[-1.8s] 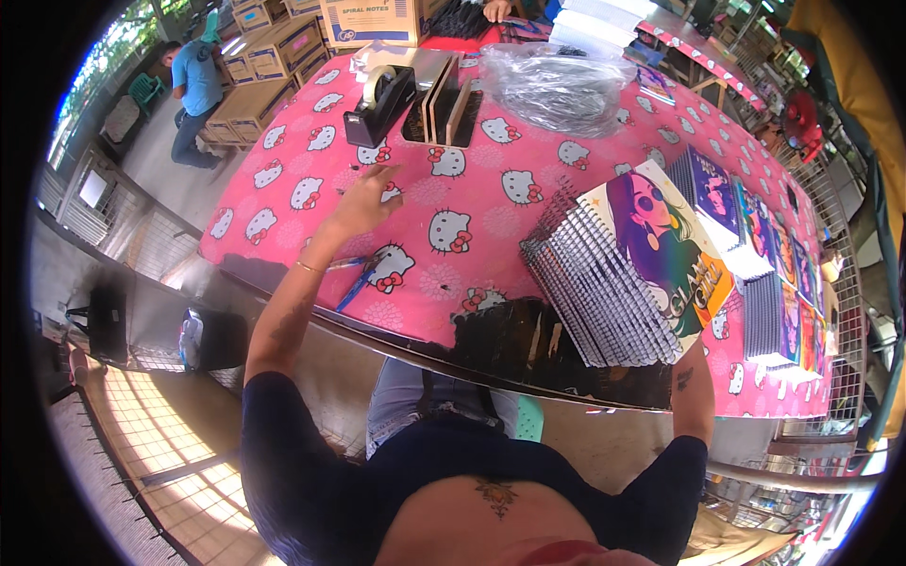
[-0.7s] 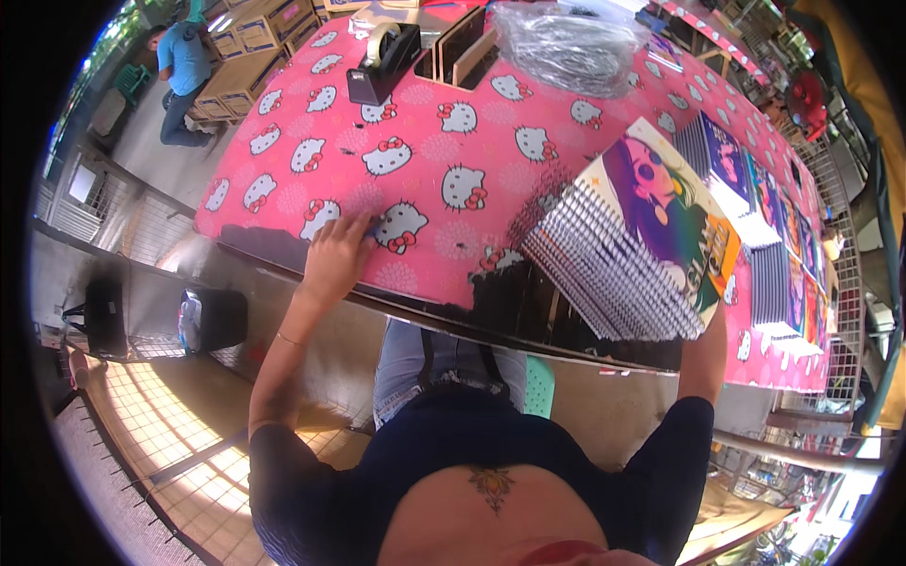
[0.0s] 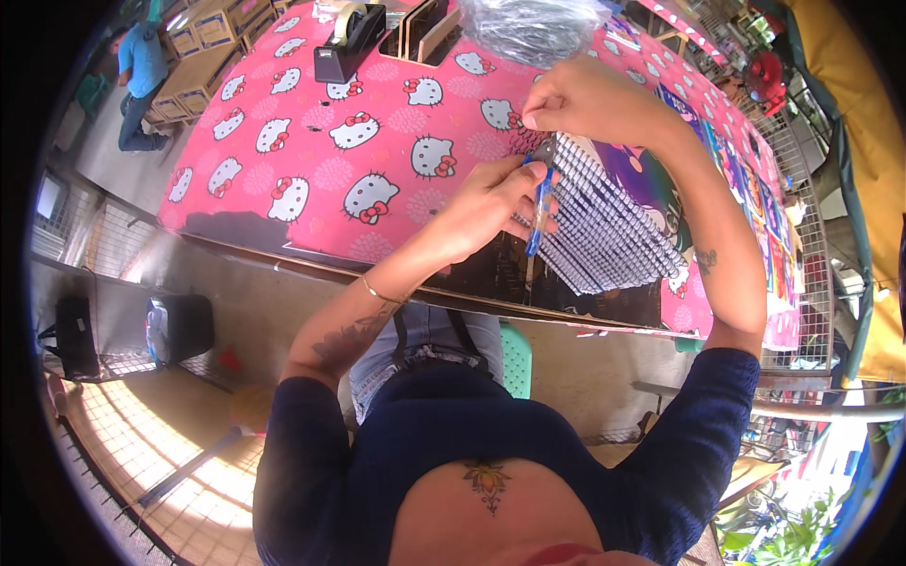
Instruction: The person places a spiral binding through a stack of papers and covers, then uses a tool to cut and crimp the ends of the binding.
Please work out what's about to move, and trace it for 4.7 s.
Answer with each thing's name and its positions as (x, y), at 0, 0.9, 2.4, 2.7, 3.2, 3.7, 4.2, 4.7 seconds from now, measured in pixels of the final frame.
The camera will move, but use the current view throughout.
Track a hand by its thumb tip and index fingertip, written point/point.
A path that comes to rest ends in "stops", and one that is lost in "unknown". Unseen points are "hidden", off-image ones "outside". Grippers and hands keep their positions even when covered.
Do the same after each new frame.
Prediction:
blue-handled cutting pliers: (541, 195) (525, 223) (520, 210) (518, 216) (514, 208) (515, 215) (511, 215) (507, 224)
stack of spiral notebooks with colorful covers: (617, 212) (617, 212) (617, 212) (617, 212) (617, 212) (617, 212) (617, 212) (594, 214)
left hand: (540, 162)/(554, 180) (532, 196)/(543, 197) (523, 185)/(529, 204) (517, 194)/(524, 208) (521, 194)/(525, 207) (518, 197)/(523, 209) (512, 200)/(515, 218) (508, 202)/(513, 215)
right hand: (532, 121)/(535, 113) (523, 104)/(516, 91) (514, 147)/(531, 131) (506, 151)/(523, 134) (506, 159)/(520, 137) (500, 145)/(503, 131) (510, 165)/(518, 147) (503, 168)/(512, 146)

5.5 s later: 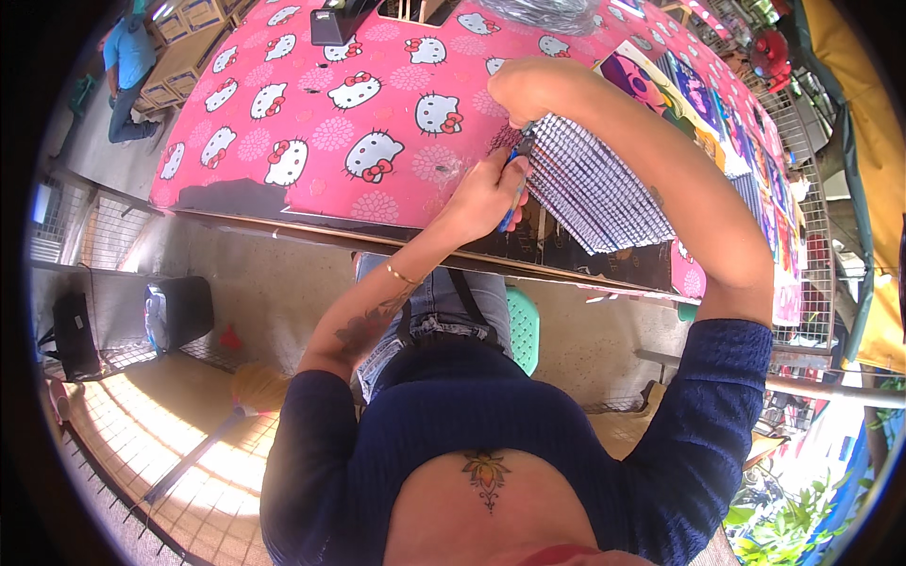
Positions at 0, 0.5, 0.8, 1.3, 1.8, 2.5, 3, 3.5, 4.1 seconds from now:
blue-handled cutting pliers: (515, 178) (511, 178) (511, 190) (506, 181) (506, 196) (505, 195) (505, 191) (502, 189) (503, 208)
left hand: (524, 163)/(525, 177) (518, 165)/(519, 177) (514, 167)/(517, 180) (515, 162)/(517, 175) (511, 174)/(515, 185) (509, 173)/(512, 187) (511, 169)/(514, 181) (512, 176)/(513, 187) (503, 181)/(508, 195)
right hand: (517, 124)/(524, 105) (522, 121)/(519, 107) (516, 112)/(507, 103) (517, 138)/(511, 122) (517, 137)/(513, 121) (511, 137)/(505, 123) (512, 139)/(508, 123) (508, 137)/(505, 126) (506, 140)/(498, 130)

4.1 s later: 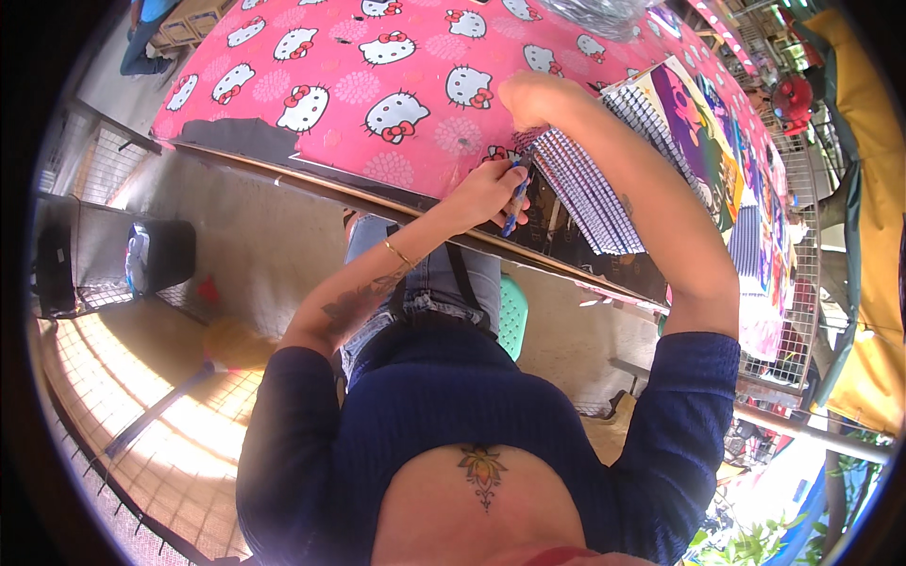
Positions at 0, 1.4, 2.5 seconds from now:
blue-handled cutting pliers: (518, 192) (516, 189) (496, 187)
left hand: (524, 166)/(524, 181) (521, 162)/(518, 178) (514, 162)/(502, 172)
right hand: (532, 126)/(525, 115) (526, 126)/(517, 119) (489, 98)/(480, 94)

